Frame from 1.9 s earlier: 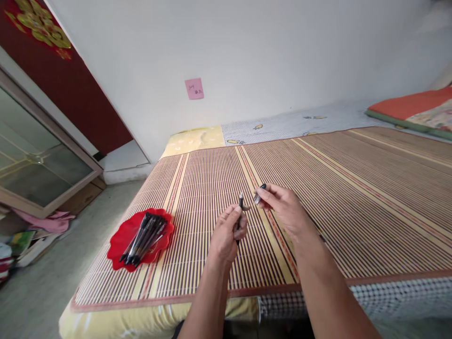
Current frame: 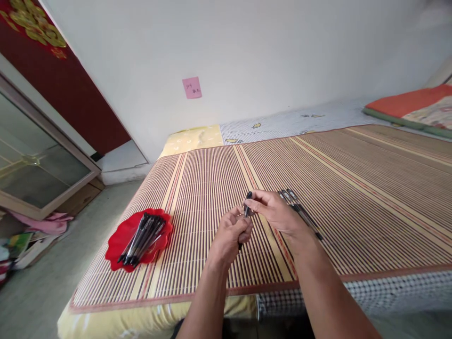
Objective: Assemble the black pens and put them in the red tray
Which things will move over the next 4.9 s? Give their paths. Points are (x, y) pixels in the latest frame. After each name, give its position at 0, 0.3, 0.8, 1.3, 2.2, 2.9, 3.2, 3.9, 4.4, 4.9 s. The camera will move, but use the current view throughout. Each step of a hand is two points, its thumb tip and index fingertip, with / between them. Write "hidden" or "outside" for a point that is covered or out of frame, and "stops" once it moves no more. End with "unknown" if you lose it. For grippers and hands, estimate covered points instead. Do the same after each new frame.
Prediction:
black pen with clear barrel: (244, 222) (247, 220) (164, 213) (140, 233) hidden hidden hidden hidden hidden hidden
black and clear pen cap: (248, 201) (251, 198) (168, 198) hidden hidden hidden hidden hidden hidden hidden
black pen with clear barrel: hidden hidden hidden hidden (290, 222) (288, 225) (284, 224) (273, 231) stops
left hand: (257, 216)/(251, 212) (256, 216)/(249, 216) (169, 217)/(169, 216) (137, 237)/(135, 237) (185, 203)/(185, 200) (191, 208)/(190, 206) (194, 207)/(193, 206) (195, 207)/(195, 205) (197, 207)/(196, 206) (203, 207)/(204, 206)
right hand: (244, 200)/(249, 208) (247, 195)/(254, 205) (248, 195)/(249, 197) (247, 200)/(246, 202) (304, 170)/(297, 172) (290, 214)/(288, 224) (286, 217)/(285, 227) (290, 216)/(289, 226) (281, 221)/(284, 228) (268, 219)/(270, 223)

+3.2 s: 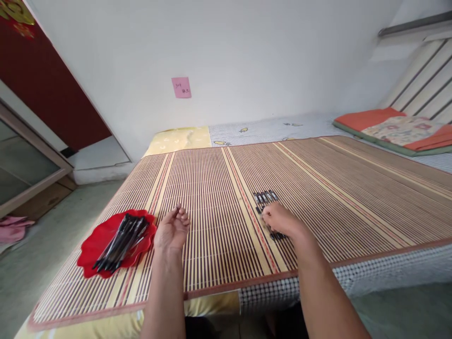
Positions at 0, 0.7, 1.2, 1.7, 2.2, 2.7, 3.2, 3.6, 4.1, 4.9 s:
black pen with clear barrel: (264, 222) (253, 227) (253, 227) (253, 227) (253, 227) (233, 230) (210, 212) hidden (227, 206) hidden
thin black ink refill: hidden hidden hidden (243, 209) hidden hidden hidden (229, 199) (236, 201) (260, 185)
left hand: (179, 208)/(179, 207) (180, 208)/(181, 206) (183, 208)/(181, 207) (188, 208)/(190, 207) (189, 208)/(191, 207) (196, 207)/(199, 208) (229, 210)/(237, 219) (231, 213)/(231, 216) (235, 216)/(229, 222) (228, 211)/(238, 218)
right hand: (267, 216)/(266, 226) (271, 215)/(270, 225) (263, 220)/(265, 227) (251, 219)/(253, 223) (244, 221)/(245, 223) (237, 223)/(239, 224) (224, 206)/(228, 208) (225, 199)/(231, 203) (242, 187)/(240, 188) (278, 172)/(276, 176)

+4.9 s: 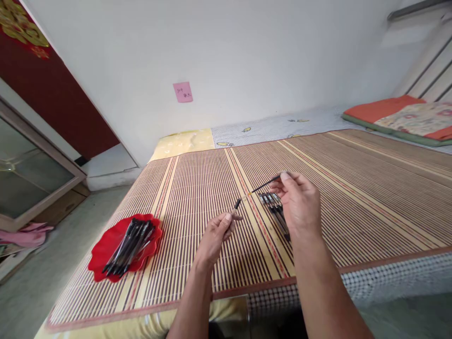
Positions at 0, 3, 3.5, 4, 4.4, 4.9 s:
thin black ink refill: (263, 186) (267, 187) (242, 199) (242, 197) hidden hidden
right hand: (281, 171)/(280, 176) (282, 174)/(280, 172) (246, 200)/(239, 194) (243, 194)/(236, 192) (243, 193)/(241, 196) (245, 190)/(241, 194)

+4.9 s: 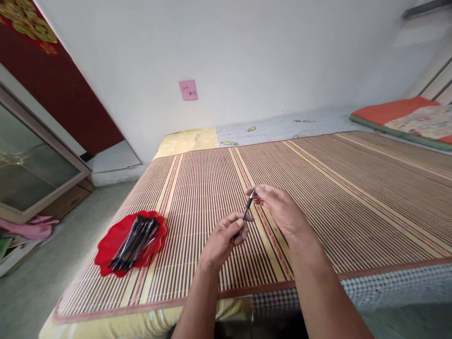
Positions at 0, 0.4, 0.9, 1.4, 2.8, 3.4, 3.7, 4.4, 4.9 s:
black pen with clear barrel: (243, 218) (243, 219) (244, 218) (247, 218) (231, 211) (229, 212) (230, 213) (233, 211) (240, 211)
black and clear pen cap: hidden hidden hidden hidden (266, 199) (260, 203) (250, 211) (255, 193) (253, 192)
left hand: (245, 219)/(253, 220) (245, 219)/(253, 221) (245, 219)/(253, 221) (256, 222)/(250, 222) (236, 210)/(235, 217) (234, 210)/(235, 217) (236, 211)/(235, 219) (237, 213)/(236, 218) (244, 217)/(241, 222)
right hand: (253, 190)/(248, 193) (254, 190)/(249, 194) (253, 192)/(248, 195) (249, 194)/(251, 199) (279, 195)/(269, 189) (266, 206)/(261, 209) (252, 207)/(250, 202) (254, 193)/(253, 190) (255, 189)/(255, 185)

